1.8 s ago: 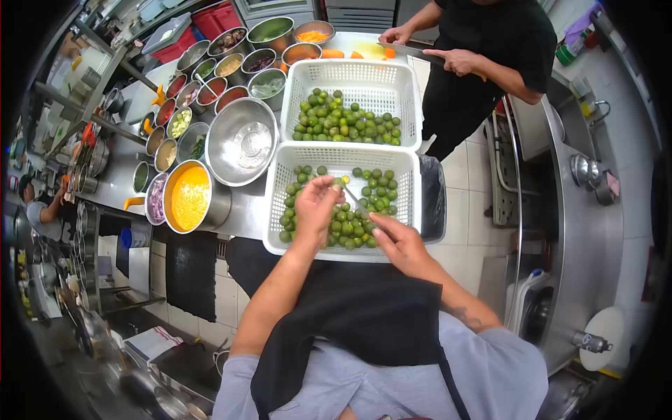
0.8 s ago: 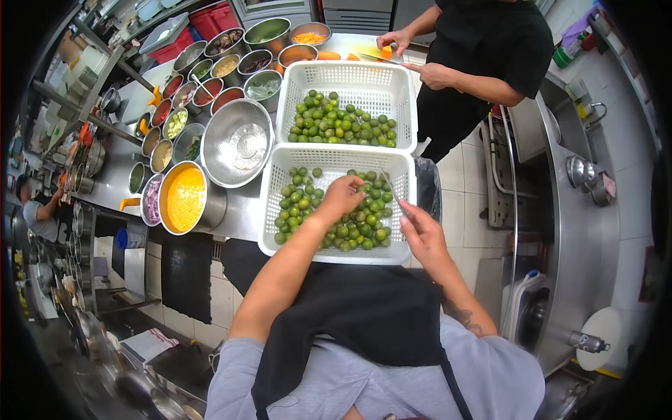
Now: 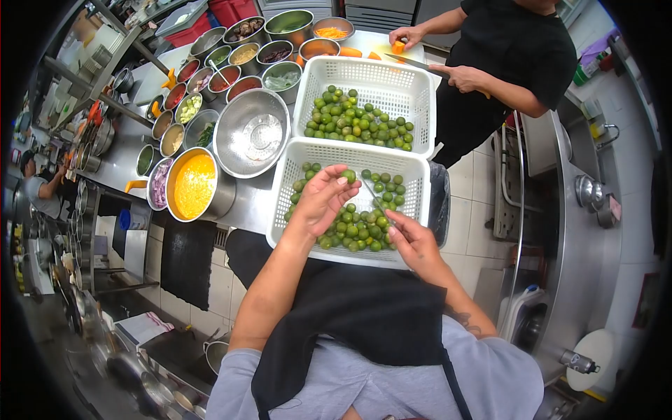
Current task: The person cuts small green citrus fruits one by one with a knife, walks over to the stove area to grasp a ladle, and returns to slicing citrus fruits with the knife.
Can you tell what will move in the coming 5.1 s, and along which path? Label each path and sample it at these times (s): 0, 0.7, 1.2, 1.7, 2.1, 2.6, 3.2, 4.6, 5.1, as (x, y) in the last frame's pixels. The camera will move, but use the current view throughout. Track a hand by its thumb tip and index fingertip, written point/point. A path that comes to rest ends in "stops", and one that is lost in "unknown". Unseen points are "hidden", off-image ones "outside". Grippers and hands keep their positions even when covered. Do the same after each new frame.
small knife: (378, 203) (372, 206) (369, 208) (367, 210) (365, 207) (368, 207) (408, 202) (376, 207) (376, 208)
small green citrus fruit: (349, 176) (347, 179) (345, 181) (348, 186) (350, 193) (351, 190) hidden hidden hidden
left hand: (343, 180)/(347, 168) (344, 184)/(345, 170) (345, 185)/(341, 174) (347, 192)/(342, 180) (349, 194)/(346, 185) (353, 196)/(348, 185) (355, 175)/(352, 170) (354, 187)/(351, 176) (353, 186)/(350, 175)
right hand: (390, 233)/(387, 215) (386, 237)/(383, 218) (384, 238)/(380, 219) (378, 235)/(374, 218) (376, 233)/(373, 217) (378, 233)/(375, 217) (412, 231)/(412, 211) (387, 238)/(384, 220) (387, 237)/(384, 219)

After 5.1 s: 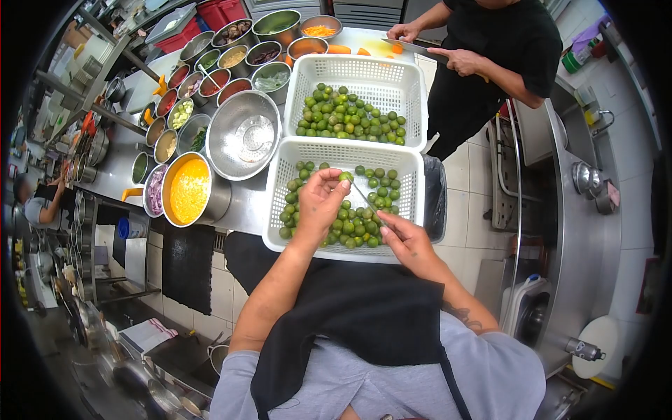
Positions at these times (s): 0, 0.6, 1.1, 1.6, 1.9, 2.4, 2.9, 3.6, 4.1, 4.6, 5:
small knife: (370, 204) (367, 204) (363, 201) (378, 204) (400, 199) (396, 200) (381, 205) (370, 201) (365, 201) stops
small green citrus fruit: (345, 178) (350, 186) (351, 191) (345, 167) hidden hidden hidden hidden hidden hidden hidden
small green citrus fruit: hidden hidden hidden hidden hidden (360, 194) (345, 181) (332, 169) (337, 172) stops
left hand: (346, 182)/(342, 172) (349, 190)/(346, 180) (353, 198)/(348, 185) (346, 171)/(340, 160) (350, 152)/(349, 142) (363, 204)/(362, 193) (349, 190)/(344, 173) (327, 171)/(331, 162) (329, 173)/(332, 163) (335, 180)/(332, 169) (335, 181)/(330, 171)
right hand: (383, 232)/(379, 214) (376, 225)/(372, 210) (375, 227)/(371, 211) (389, 233)/(386, 216) (406, 227)/(404, 208) (403, 226)/(401, 208) (390, 229)/(386, 212) (384, 230)/(379, 212) (378, 229)/(372, 212) stops

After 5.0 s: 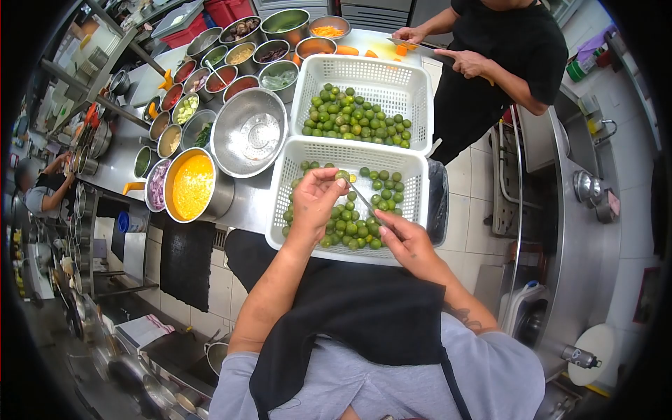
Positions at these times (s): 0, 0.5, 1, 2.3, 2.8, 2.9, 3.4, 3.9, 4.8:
small knife: (369, 205) (366, 208) (364, 203) (381, 199) (373, 201) (372, 201) (371, 203) stops
small green citrus fruit: (342, 177) (341, 181) (351, 193) hidden hidden hidden hidden hidden hidden
small green citrus fruit: hidden hidden hidden (350, 174) (349, 174) (349, 175) (348, 177) (345, 181) (352, 190)
left hand: (342, 181)/(337, 172) (344, 187)/(337, 175) (350, 195)/(347, 188) (351, 180)/(352, 166) (343, 178)/(343, 169) (345, 180)/(343, 171) (346, 182)/(342, 173) (346, 188)/(341, 177) (348, 193)/(348, 186)

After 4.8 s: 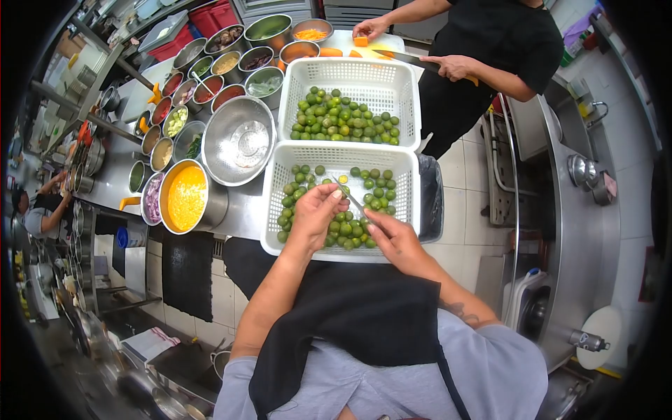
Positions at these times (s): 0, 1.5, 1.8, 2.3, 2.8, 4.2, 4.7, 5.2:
small knife: (358, 206) (393, 197) (372, 199) (361, 203) (361, 206) (382, 197) (389, 195) (376, 195)
small green citrus fruit: hidden (350, 181) (336, 175) (332, 176) (334, 179) hidden hidden hidden
left hand: (338, 194)/(338, 187) (352, 185)/(351, 177) (340, 182)/(334, 164) (333, 181)/(329, 169) (335, 183)/(330, 172) (339, 134)/(333, 122) (351, 182)/(357, 172) (338, 176)/(339, 164)
right hand: (371, 230)/(367, 214) (399, 222)/(397, 204) (385, 227)/(381, 210) (376, 231)/(371, 214) (376, 234)/(371, 216) (390, 225)/(386, 207) (398, 222)/(396, 204) (388, 222)/(384, 205)

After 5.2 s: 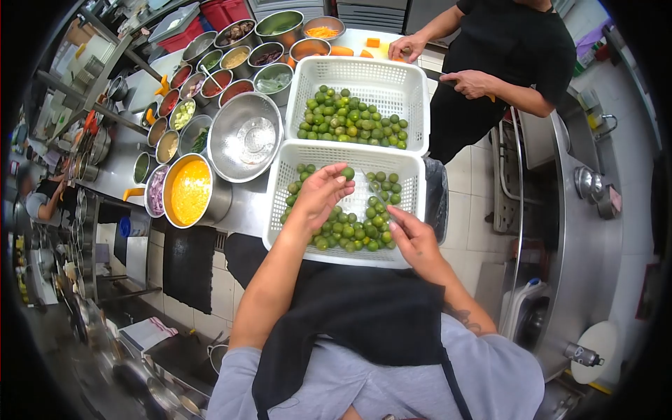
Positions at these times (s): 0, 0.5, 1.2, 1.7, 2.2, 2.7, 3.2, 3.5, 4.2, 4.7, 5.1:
small knife: (381, 199) (374, 201) (366, 206) (362, 211) (362, 211) (360, 209) (359, 207) (370, 207) (409, 202) (460, 190) (442, 198)
small green citrus fruit: (348, 173) (338, 176) (331, 179) (335, 185) (336, 186) (343, 192) (348, 198) (342, 176) hidden hidden hidden
left hand: (344, 178)/(345, 166) (335, 180)/(337, 168) (327, 183)/(328, 171) (336, 190)/(331, 178) (339, 192)/(332, 180) (344, 198)/(338, 188) (345, 201)/(343, 193) (343, 179)/(338, 170) (350, 186)/(347, 179) (411, 170)/(412, 158) (367, 185)/(374, 177)
right hand: (391, 228)/(389, 210) (386, 231)/(382, 213) (379, 237)/(375, 219) (376, 239)/(371, 221) (376, 240)/(371, 221) (372, 236)/(367, 220) (372, 235)/(369, 219) (382, 235)/(379, 219) (412, 228)/(413, 209) (456, 216)/(460, 194) (441, 223)/(442, 202)

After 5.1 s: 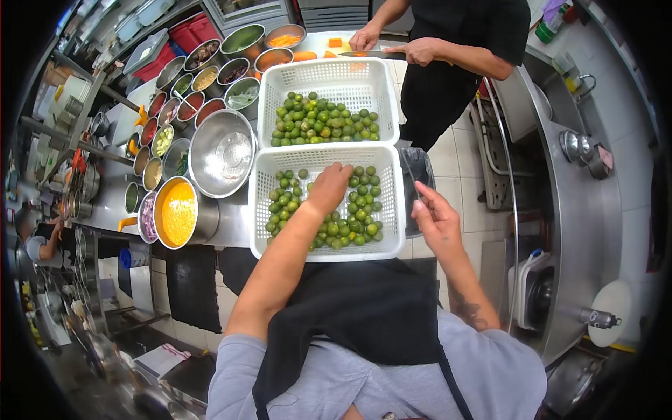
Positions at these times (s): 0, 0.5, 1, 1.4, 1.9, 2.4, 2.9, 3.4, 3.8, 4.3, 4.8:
small knife: (414, 181) (380, 191) (355, 199) (353, 198) (347, 202) (346, 203) (345, 203) (344, 205) (341, 206) (337, 202) (364, 198)
small green citrus fruit: (350, 171) (342, 173) (326, 173) (323, 177) (320, 180) (319, 180) (320, 180) (319, 182) (319, 186) (323, 192) (312, 142)
left hand: (344, 181)/(349, 172) (346, 178)/(341, 169) (324, 179)/(323, 165) (323, 184)/(319, 173) (319, 184)/(316, 175) (318, 182)/(314, 173) (319, 183)/(315, 174) (319, 186)/(315, 177) (319, 190)/(315, 182) (321, 195)/(320, 188) (315, 149)/(309, 143)
right hand: (417, 206)/(415, 185) (388, 216)/(385, 199) (370, 224)/(364, 207) (368, 225)/(363, 209) (364, 230)/(358, 213) (363, 230)/(357, 214) (362, 229)/(357, 212) (361, 230)/(355, 214) (357, 230)/(351, 216) (351, 225)/(347, 211) (373, 221)/(368, 205)

